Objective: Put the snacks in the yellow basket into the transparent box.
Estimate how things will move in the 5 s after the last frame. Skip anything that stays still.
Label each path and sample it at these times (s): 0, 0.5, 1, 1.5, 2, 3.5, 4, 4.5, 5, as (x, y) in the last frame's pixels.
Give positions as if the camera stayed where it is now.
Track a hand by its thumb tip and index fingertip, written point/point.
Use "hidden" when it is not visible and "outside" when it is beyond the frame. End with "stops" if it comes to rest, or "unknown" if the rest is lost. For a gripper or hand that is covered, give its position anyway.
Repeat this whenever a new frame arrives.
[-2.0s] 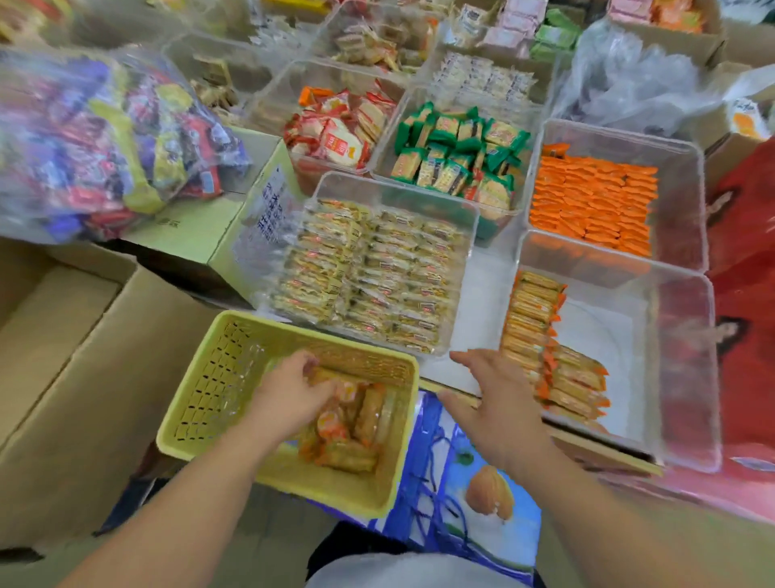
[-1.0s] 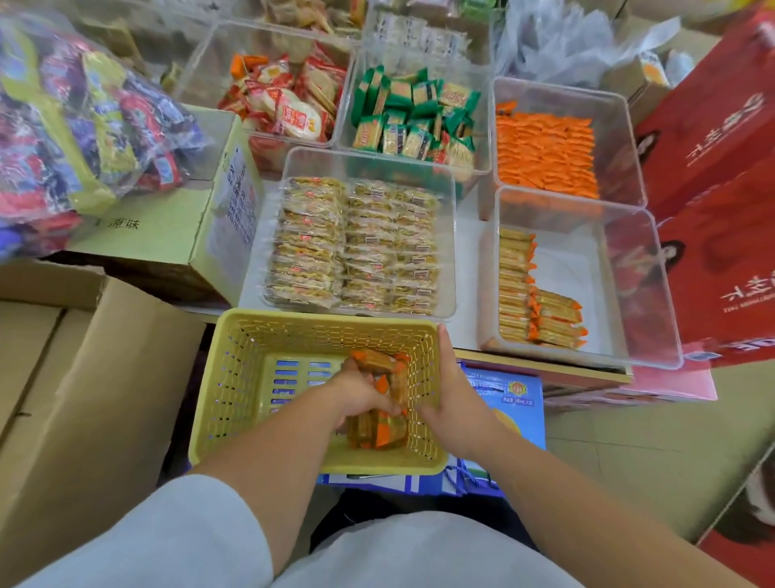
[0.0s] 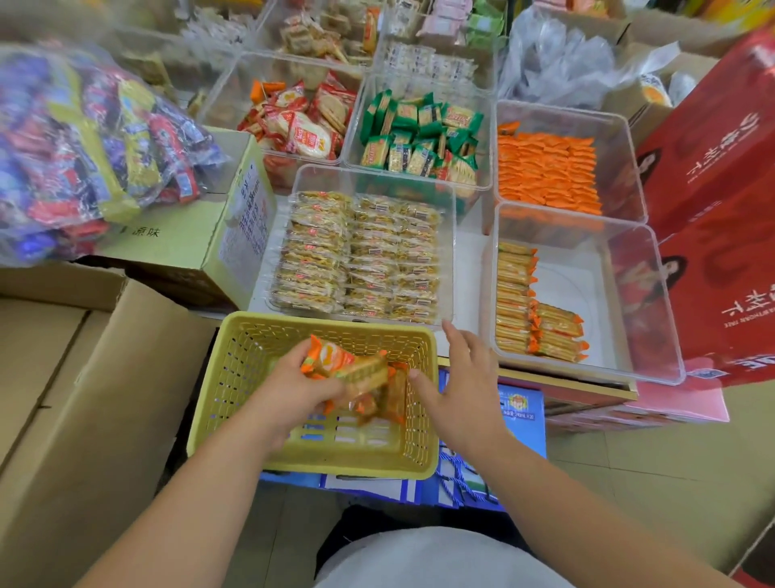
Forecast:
bunch of orange-edged wrapped biscuits: (348, 370) (443, 360) (599, 368) (621, 351) (608, 338) (582, 262) (544, 288) stops
left hand: (349, 394)/(316, 339) (471, 363)/(421, 332) (605, 346)/(576, 347) (609, 296)/(574, 314) (603, 296)/(538, 278) (540, 329)/(481, 292) (531, 339)/(477, 288) stops
right hand: (412, 366)/(445, 314) (460, 342)/(451, 345) (592, 326)/(585, 331) (604, 316)/(576, 323) (588, 324)/(572, 308) (573, 262)/(582, 252) (543, 301)/(540, 278) (546, 275)/(537, 273) (529, 301)/(534, 274)

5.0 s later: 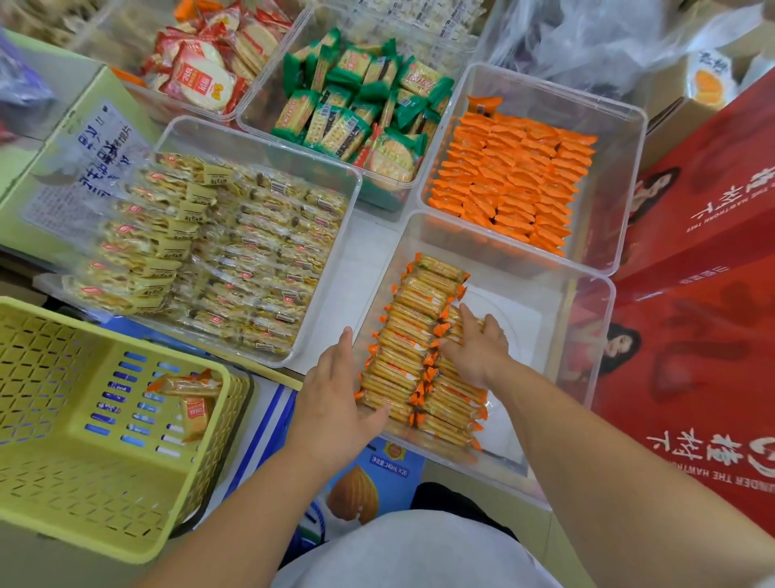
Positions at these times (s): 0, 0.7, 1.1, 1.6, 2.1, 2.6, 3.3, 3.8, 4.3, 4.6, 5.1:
bunch of orange-edged wrapped biscuits: (193, 398) (193, 398) (193, 398) (201, 415) (209, 417) (210, 421) (40, 443) (256, 471) (362, 463) (381, 435) (541, 339)
left hand: (391, 402)/(342, 323) (287, 436)/(286, 390) (139, 394)/(146, 352) (207, 384)/(194, 393) (234, 412)/(228, 403) (238, 420)/(239, 415) (97, 458)/(125, 403) (233, 437)/(259, 419) (309, 410)/(361, 407) (385, 374)/(383, 367) (492, 342)/(475, 304)
right hand: (439, 338)/(464, 305) (366, 342)/(392, 308) (182, 423)/(224, 348) (205, 439)/(221, 367) (214, 436)/(230, 365) (214, 430)/(220, 369) (54, 453)/(146, 384) (279, 447)/(265, 444) (369, 451)/(335, 440) (379, 412)/(352, 375) (530, 341)/(532, 327)

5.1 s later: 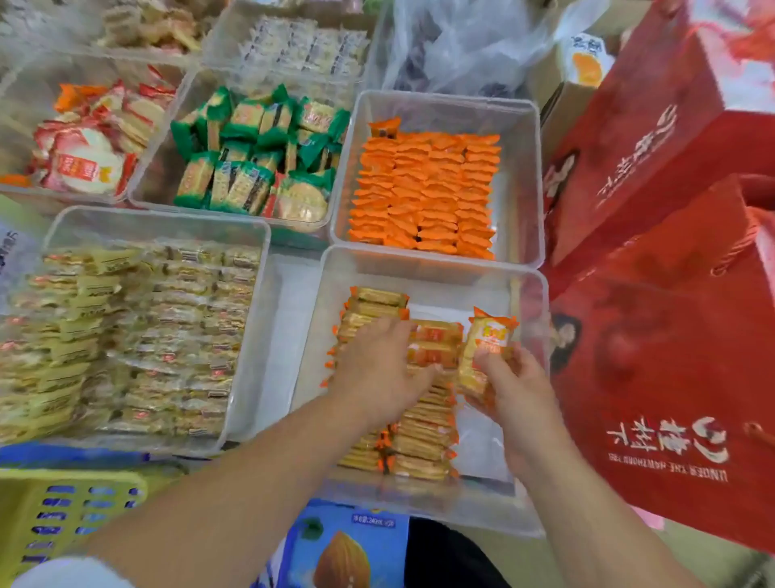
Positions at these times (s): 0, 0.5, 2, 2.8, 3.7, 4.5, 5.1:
bunch of orange-edged wrapped biscuits: (483, 352) (486, 348) (443, 317) (424, 314) stops
left hand: (438, 365)/(415, 328) (455, 395)/(430, 325) (352, 385)/(326, 322) (350, 398)/(306, 316) (352, 398)/(310, 315) (346, 400)/(306, 316) (345, 398)/(306, 316)
right hand: (474, 356)/(474, 340) (476, 350)/(487, 329) (437, 321)/(457, 307) (416, 314)/(463, 297) (409, 300)/(438, 318) (415, 349)/(446, 330) (411, 321)/(435, 300)

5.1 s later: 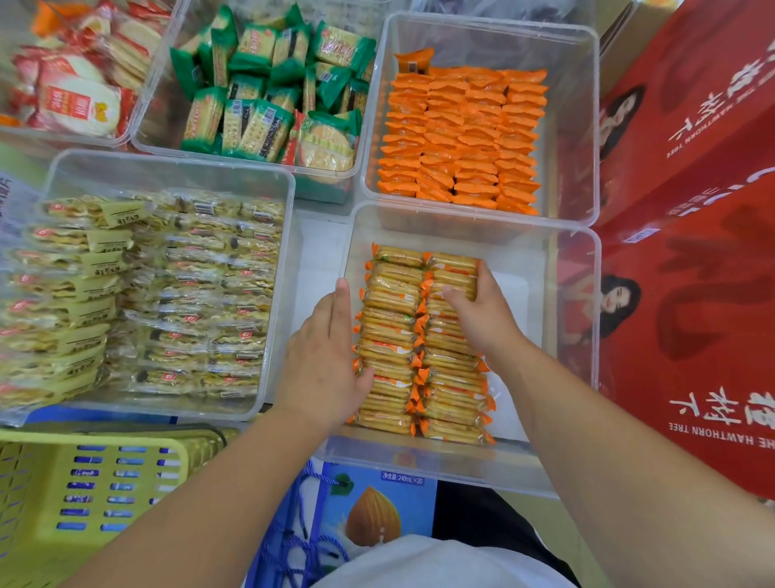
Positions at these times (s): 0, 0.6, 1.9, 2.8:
right hand: (444, 282)/(467, 259) (402, 326)/(427, 269) (420, 396)/(435, 363) (410, 408)/(431, 329)

